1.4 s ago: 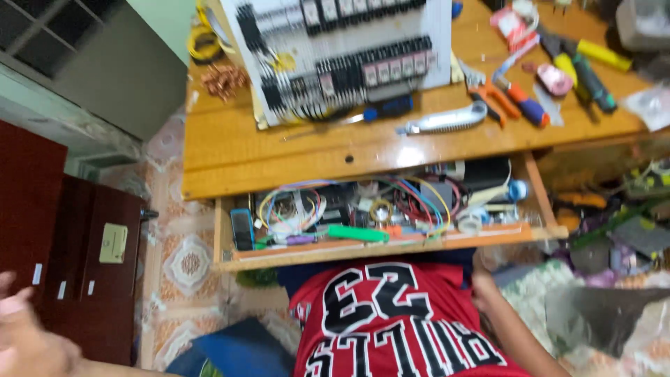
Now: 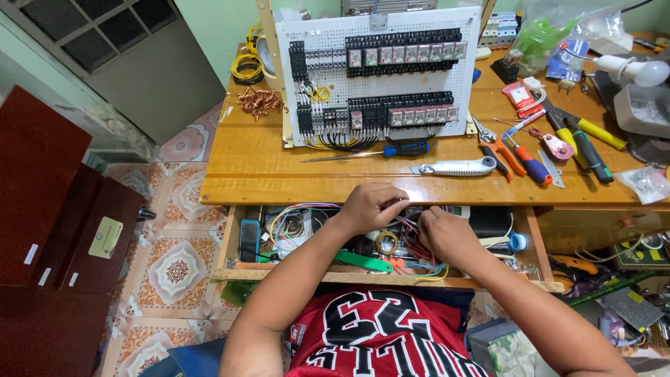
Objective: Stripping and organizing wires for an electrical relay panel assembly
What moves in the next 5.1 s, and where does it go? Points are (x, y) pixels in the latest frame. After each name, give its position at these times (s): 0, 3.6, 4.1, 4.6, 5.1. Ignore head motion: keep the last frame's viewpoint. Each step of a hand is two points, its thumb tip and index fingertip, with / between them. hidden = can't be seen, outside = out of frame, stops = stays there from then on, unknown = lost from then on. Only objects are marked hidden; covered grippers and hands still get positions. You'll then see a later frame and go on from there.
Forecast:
bundle of thin multicolored wires: (314, 217) (309, 188) (326, 203) (380, 238) (357, 251)
left hand: (407, 202)/(411, 199) (235, 158)/(235, 158) (312, 162)/(315, 164) (383, 247)/(391, 232) (360, 146)/(371, 127)

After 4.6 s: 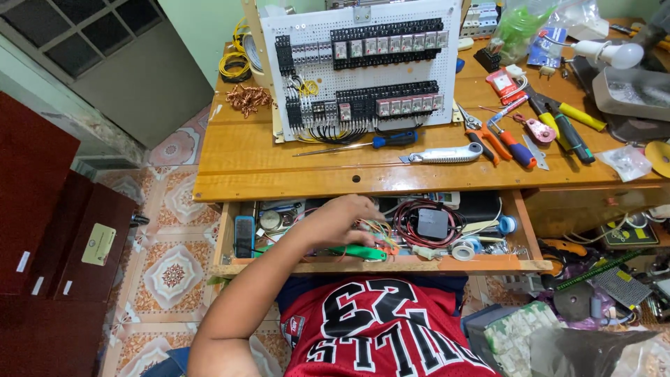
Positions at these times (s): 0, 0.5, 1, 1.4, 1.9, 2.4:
bundle of thin multicolored wires: (372, 230) (350, 244) stops
silver utility knife: (445, 154) (445, 154) (445, 154) (431, 154) (413, 146) (370, 159)
small gray component: hidden (358, 123) (370, 175) (320, 157) (321, 158) (340, 164)
left hand: (374, 239)/(382, 223) (347, 139)/(357, 121) (368, 173)/(363, 172) (336, 144)/(336, 148) (329, 142)/(334, 141) (354, 153)/(354, 150)

